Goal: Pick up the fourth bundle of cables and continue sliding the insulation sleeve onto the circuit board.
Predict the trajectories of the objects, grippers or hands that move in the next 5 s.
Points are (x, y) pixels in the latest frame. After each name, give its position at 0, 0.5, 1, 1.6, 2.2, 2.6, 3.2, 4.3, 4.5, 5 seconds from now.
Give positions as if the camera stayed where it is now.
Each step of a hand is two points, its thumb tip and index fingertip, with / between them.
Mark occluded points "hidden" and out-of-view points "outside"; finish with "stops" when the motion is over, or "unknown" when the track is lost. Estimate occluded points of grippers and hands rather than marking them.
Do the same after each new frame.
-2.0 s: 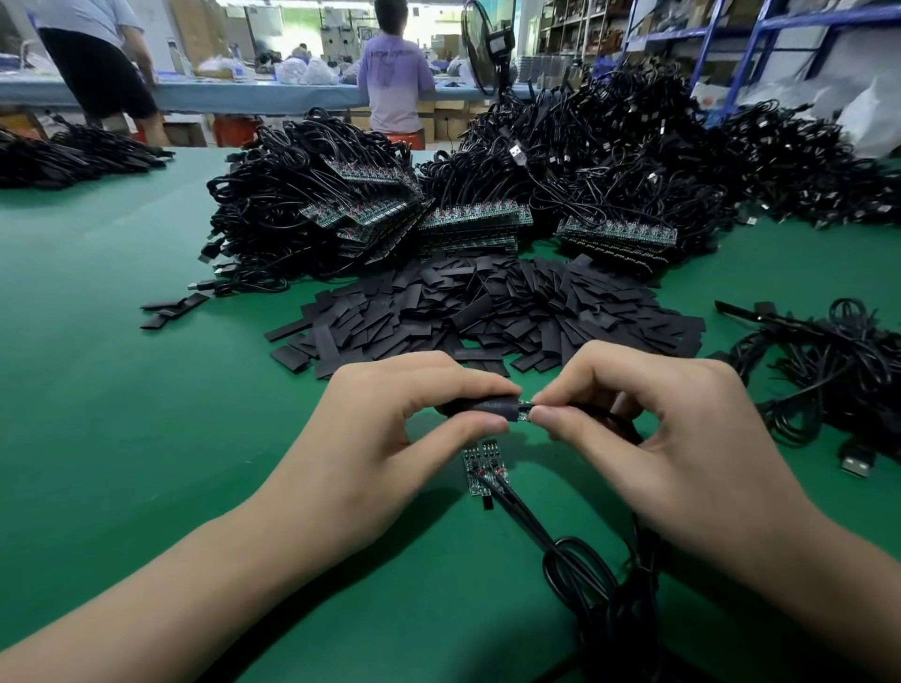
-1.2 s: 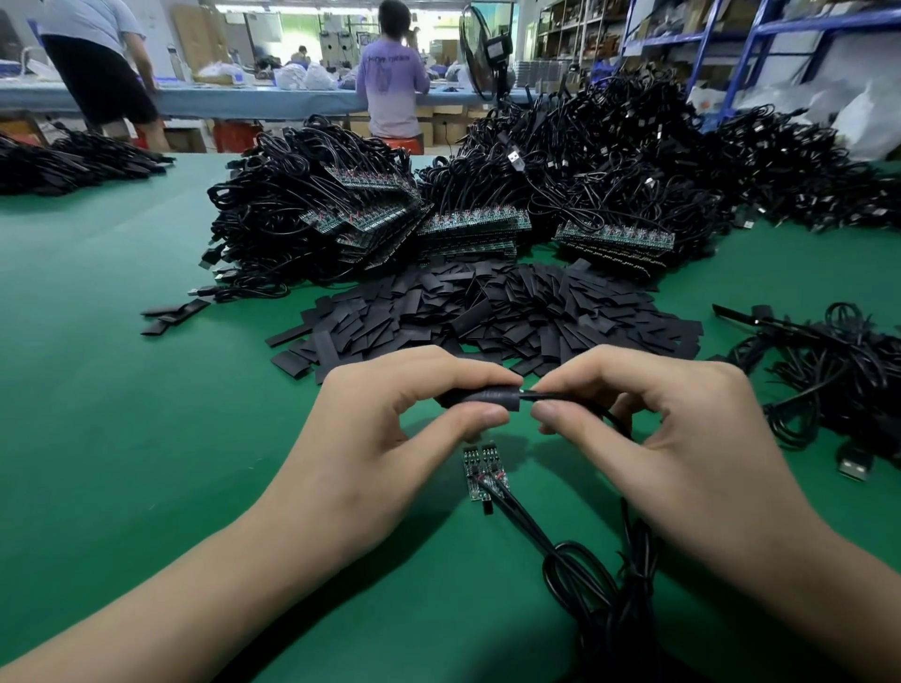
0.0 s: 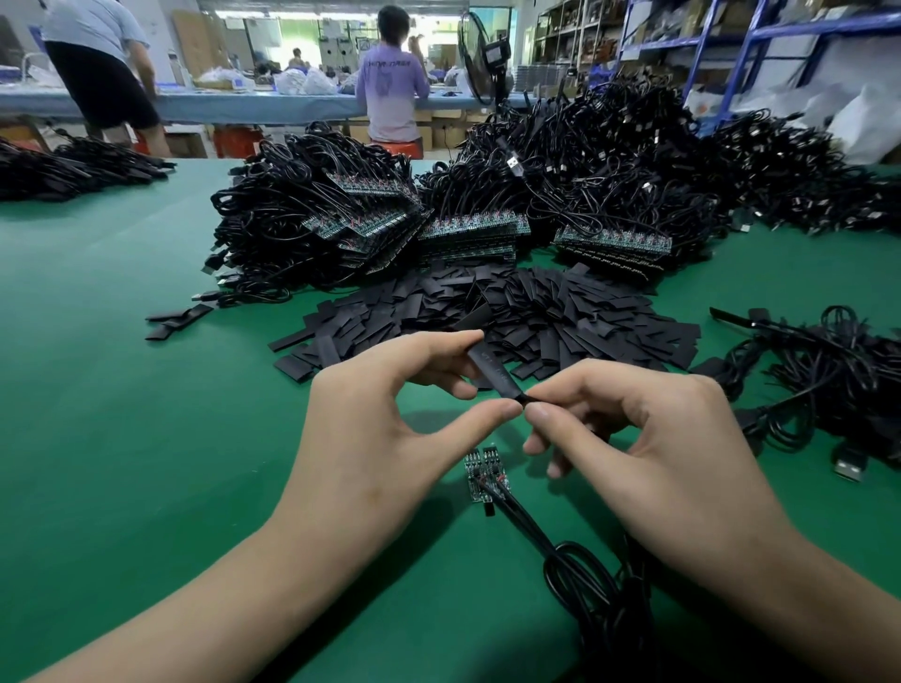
black USB cable with circuit board: (633, 577) (820, 425) outside hidden hidden hidden hidden hidden hidden hidden
black USB cable with circuit board: (587, 597) (587, 597) (611, 624) (617, 638) (683, 465) (631, 544) (657, 590) (636, 618) (638, 583) (626, 629)
black USB cable with circuit board: (601, 604) (601, 604) (638, 636) (641, 652) (704, 476) (644, 546) (659, 568) (632, 465) (632, 445) (600, 440)
left hand: (519, 407)/(486, 333) (517, 428)/(516, 401) (536, 506)/(500, 451) (511, 417)/(510, 386) (456, 369)/(465, 330) (479, 395)/(470, 359) (485, 410)/(497, 393) (545, 418)/(589, 440) (510, 360)/(540, 369) (481, 319)/(499, 308)

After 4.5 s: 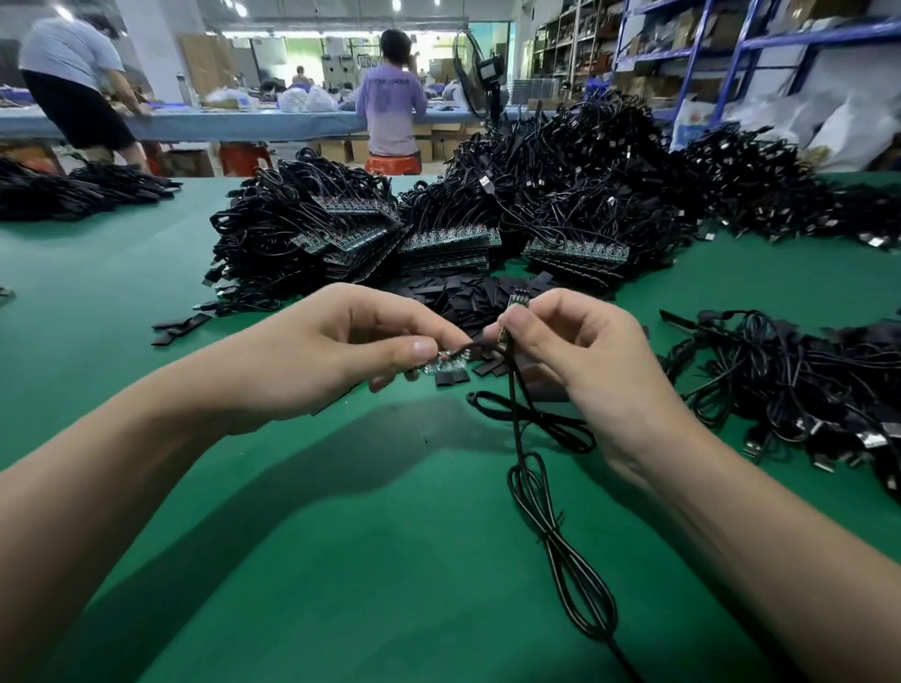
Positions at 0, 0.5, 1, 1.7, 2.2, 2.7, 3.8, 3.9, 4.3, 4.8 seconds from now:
black USB cable with circuit board: (552, 535) (535, 568) (545, 577) (622, 522) (615, 533) (606, 526) (610, 537) (611, 537) (612, 541) (603, 543)
black USB cable with circuit board: (535, 417) (521, 417) (494, 388) (461, 416) stops
black insulation sleeve: hidden hidden hidden hidden (455, 378) (431, 368) (428, 397) (430, 393) (434, 399) (432, 390)
left hand: (442, 351)/(468, 359) (427, 320)/(446, 311) (386, 344)/(397, 345) (450, 359)/(443, 351) (458, 389)/(459, 370) (432, 380)/(432, 360) (427, 399)/(437, 379) (426, 394)/(437, 372) (439, 405)/(444, 381) (443, 397)/(445, 373)
right hand: (501, 313)/(499, 332) (490, 316)/(455, 369) (418, 473)/(437, 473) (493, 349)/(497, 376) (476, 358)/(487, 388) (493, 351)/(488, 390) (468, 400)/(488, 429) (471, 393)/(490, 425) (463, 403)/(475, 433) (467, 395)/(469, 428)

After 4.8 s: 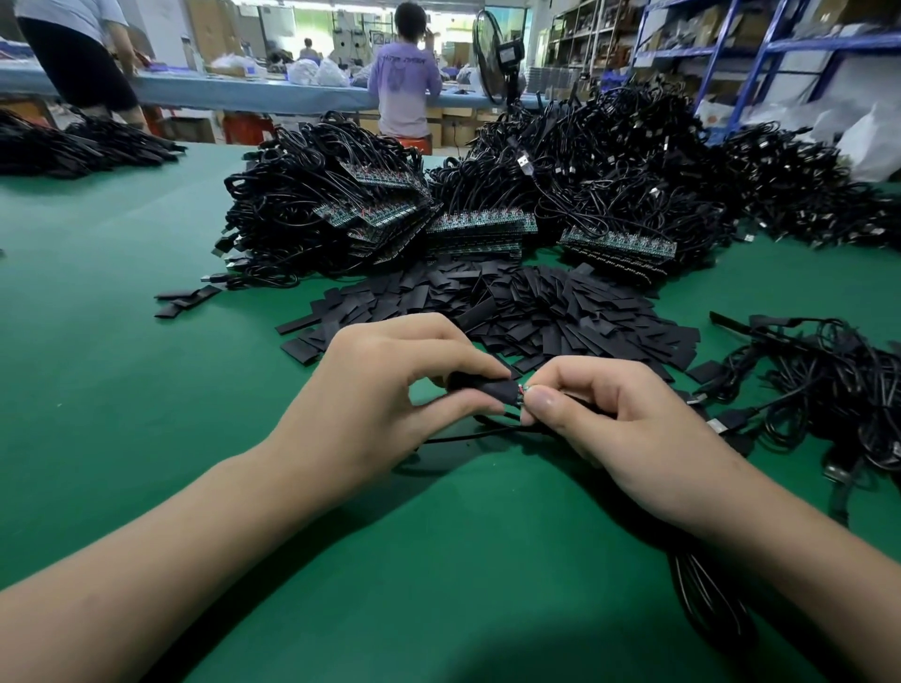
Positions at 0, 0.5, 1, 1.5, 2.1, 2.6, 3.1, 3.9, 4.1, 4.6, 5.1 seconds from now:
black USB cable with circuit board: (700, 583) (694, 578) (687, 574) (684, 564) (672, 572) (633, 548) (736, 530) (839, 467) (871, 476) outside outside
black USB cable with circuit board: (510, 425) (510, 425) (510, 425) (510, 425) (510, 425) (510, 425) (510, 425) (545, 423) (545, 424) (585, 433) (634, 464)
black insulation sleeve: (486, 387) (482, 376) (485, 381) (486, 375) (489, 342) (490, 336) (635, 326) (789, 315) (816, 317) (830, 323) (830, 323)
left hand: (500, 397)/(501, 369) (497, 387)/(498, 363) (502, 394)/(504, 370) (500, 386)/(508, 362) (505, 370)/(482, 306) (504, 373)/(481, 308) (513, 402)/(489, 346) (484, 433)/(455, 423) (465, 437)/(447, 425) (501, 410)/(502, 404) (452, 342)/(468, 329)
right hand: (523, 396)/(526, 433) (530, 388)/(521, 388) (527, 392)/(536, 405) (528, 388)/(529, 389) (523, 384)/(521, 385) (522, 389)/(509, 384) (599, 322)/(585, 321) (781, 377)/(766, 352) (825, 378)/(791, 348) (595, 327)/(578, 343) (564, 376)/(571, 423)

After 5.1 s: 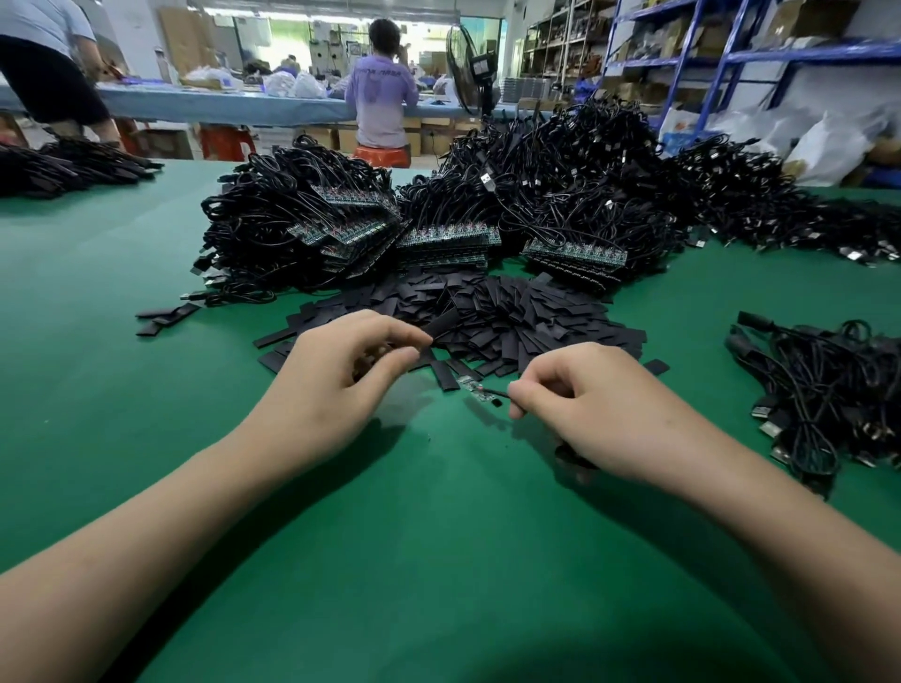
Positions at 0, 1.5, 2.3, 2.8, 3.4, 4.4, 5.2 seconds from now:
black USB cable with circuit board: (570, 453) (653, 446) (650, 444) (650, 446) (649, 447) (548, 419) (514, 437)
black insulation sleeve: hidden (446, 383) (441, 407) (437, 419) (445, 416) (442, 393) (440, 388)
left hand: (414, 351)/(429, 339) (452, 404)/(453, 381) (447, 403)/(455, 393) (445, 432)/(452, 411) (465, 429)/(466, 407) (460, 401)/(467, 384) (459, 399)/(464, 378)
right hand: (513, 379)/(520, 420) (481, 383)/(499, 413) (486, 409)/(506, 446) (480, 417)/(505, 453) (471, 413)/(482, 430) (477, 408)/(487, 408) (483, 403)/(486, 406)

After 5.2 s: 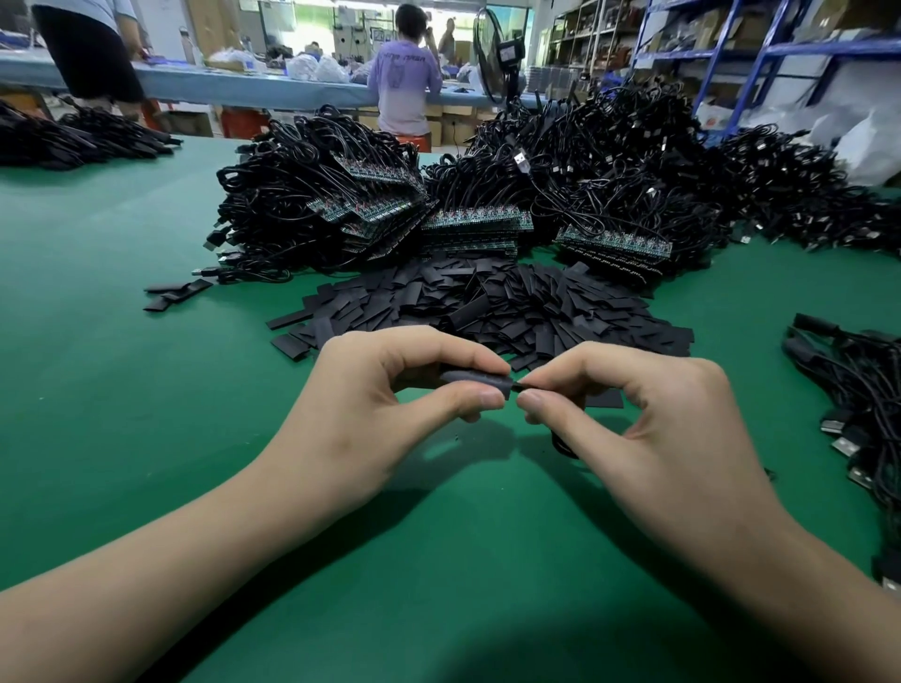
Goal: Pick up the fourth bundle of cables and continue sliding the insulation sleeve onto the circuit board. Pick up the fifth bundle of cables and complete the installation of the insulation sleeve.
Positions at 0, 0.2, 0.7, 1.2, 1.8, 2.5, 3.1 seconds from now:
black USB cable with circuit board: (566, 444) (562, 445) (537, 447) (576, 444) (607, 435) (854, 454) (861, 409)
black insulation sleeve: (476, 380) (479, 365) (470, 329) (464, 348) (501, 341) (773, 338) (783, 328)
left hand: (498, 394)/(503, 371) (503, 386)/(496, 339) (495, 372)/(470, 300) (488, 361)/(446, 343) (500, 387)/(472, 334) (502, 373)/(484, 342) (607, 266)/(616, 258)
right hand: (522, 400)/(528, 404) (522, 395)/(526, 403) (518, 394)/(495, 383) (509, 428)/(485, 379) (579, 381)/(540, 347) (851, 435)/(796, 373) (722, 318)/(718, 293)

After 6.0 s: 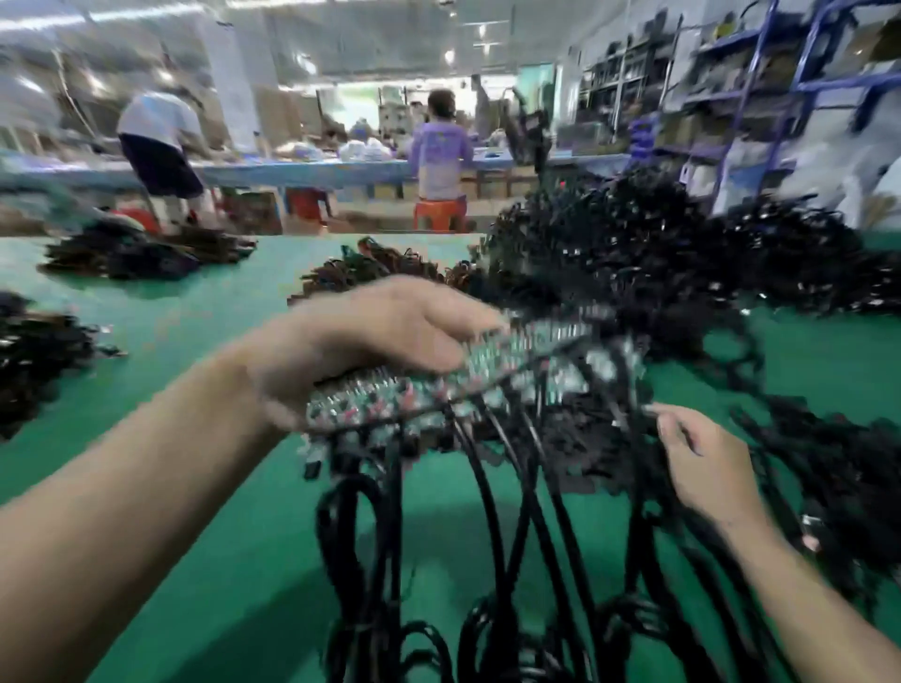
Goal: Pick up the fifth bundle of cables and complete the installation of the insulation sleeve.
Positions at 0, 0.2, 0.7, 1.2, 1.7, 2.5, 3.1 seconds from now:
circuit board strip with black cables: hidden hidden (481, 506) (469, 508) (453, 515) (456, 516) (462, 517)

